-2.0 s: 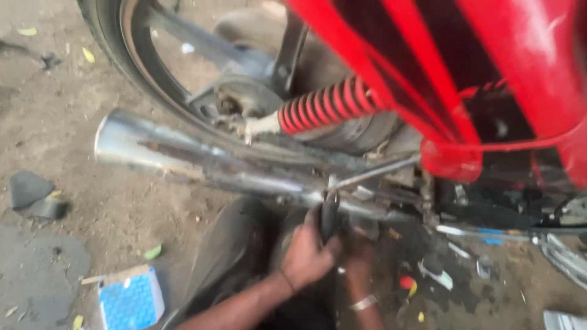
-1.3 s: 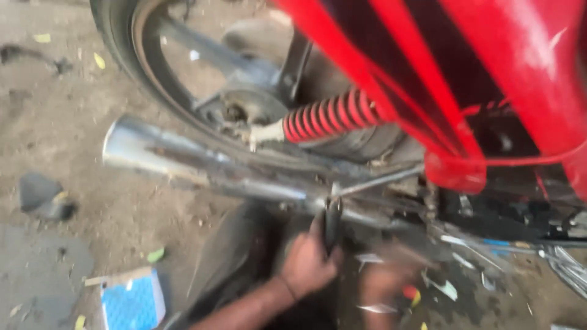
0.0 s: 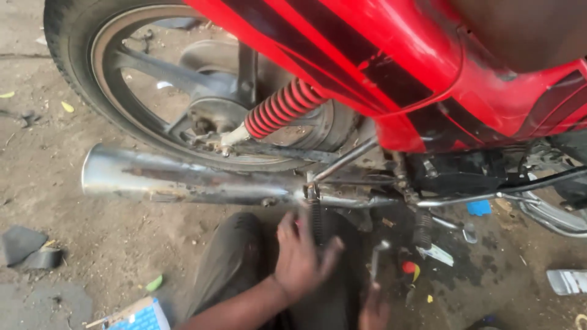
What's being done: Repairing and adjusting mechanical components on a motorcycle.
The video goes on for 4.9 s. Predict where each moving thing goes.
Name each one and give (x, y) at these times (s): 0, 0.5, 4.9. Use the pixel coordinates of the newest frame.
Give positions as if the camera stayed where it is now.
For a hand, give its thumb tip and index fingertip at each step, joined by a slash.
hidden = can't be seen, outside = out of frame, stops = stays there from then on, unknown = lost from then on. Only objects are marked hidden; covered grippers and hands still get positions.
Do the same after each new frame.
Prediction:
silver offset ring spanner: (375, 270) (417, 324) hidden
left hand: (332, 237)/(297, 200) (331, 272)/(329, 253) (434, 277)/(450, 242)
right hand: (378, 283)/(367, 287) outside unknown

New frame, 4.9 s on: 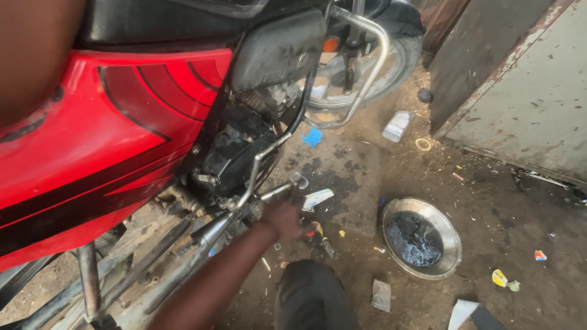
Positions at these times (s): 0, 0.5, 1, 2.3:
left hand: (315, 227)/(303, 189) (310, 218)/(302, 186) (254, 299)/(253, 272) outside

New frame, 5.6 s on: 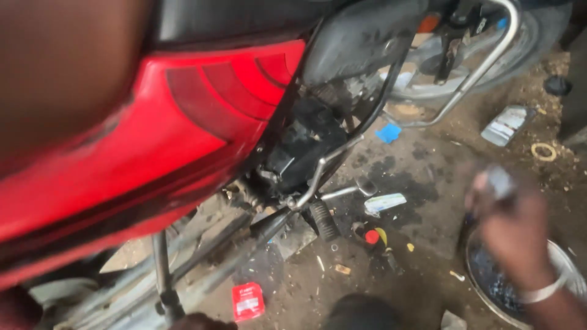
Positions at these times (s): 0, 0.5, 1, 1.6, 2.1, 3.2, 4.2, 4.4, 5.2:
silver offset ring spanner: (497, 183) (370, 106) (358, 126) (327, 133) (335, 136) (335, 133) (335, 124) (331, 125) (485, 161)
right hand: (477, 180)/(470, 176) (404, 82)/(395, 83) (373, 126)/(359, 107) (306, 163)/(307, 166) (308, 167)/(318, 159) (331, 136)/(345, 122) (343, 121)/(344, 119) (334, 130)/(338, 123) (479, 166)/(468, 163)

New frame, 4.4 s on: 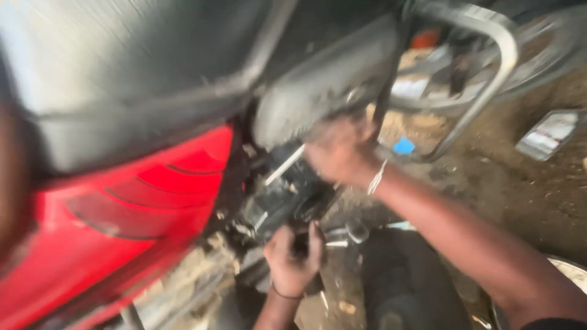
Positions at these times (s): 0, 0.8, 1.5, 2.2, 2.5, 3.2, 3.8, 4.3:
silver offset ring spanner: (303, 150) (513, 169) (450, 90) (398, 24) (390, 30) (374, 41) (421, 154) (411, 112)
right hand: (309, 155)/(310, 148) (504, 178)/(491, 172) (369, 38)/(357, 34) (384, 23)/(383, 12) (380, 25)/(379, 15) (375, 52)/(369, 31) (438, 157)/(425, 162) (421, 108)/(412, 117)

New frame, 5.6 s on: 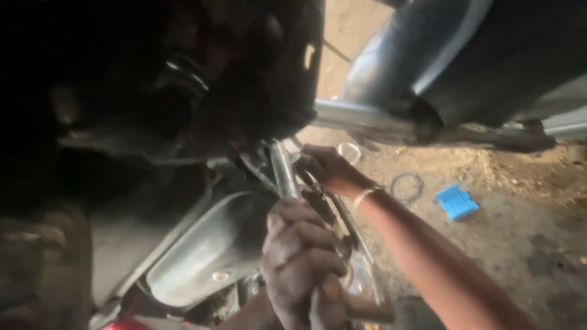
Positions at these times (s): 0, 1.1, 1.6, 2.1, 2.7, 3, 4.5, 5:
left hand: (331, 283)/(337, 267) (319, 281)/(308, 284) (309, 294)/(299, 293) (294, 298)/(285, 280) (306, 297)/(292, 285) (308, 302)/(295, 285) (292, 318)/(289, 298) (282, 310)/(280, 289)
right hand: (298, 155)/(297, 166) (292, 154)/(289, 154) (287, 169)/(285, 171) (282, 178)/(278, 172) (275, 168)/(269, 168) (282, 164)/(273, 164) (292, 152)/(287, 151) (296, 158)/(292, 156)

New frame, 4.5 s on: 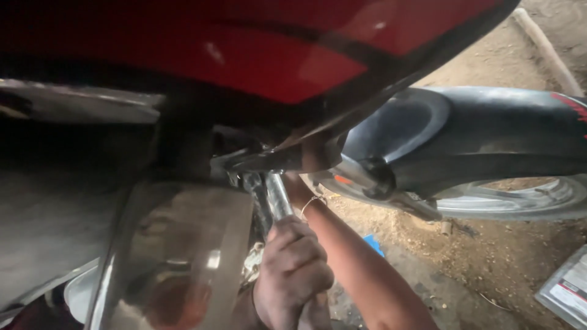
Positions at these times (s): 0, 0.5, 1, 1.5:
left hand: (328, 297)/(323, 280) (314, 294)/(315, 274) (334, 275)/(334, 264) (343, 279)/(340, 256)
right hand: (270, 168)/(264, 167) (271, 174)/(266, 172) (266, 153)/(258, 161) (272, 148)/(268, 163)

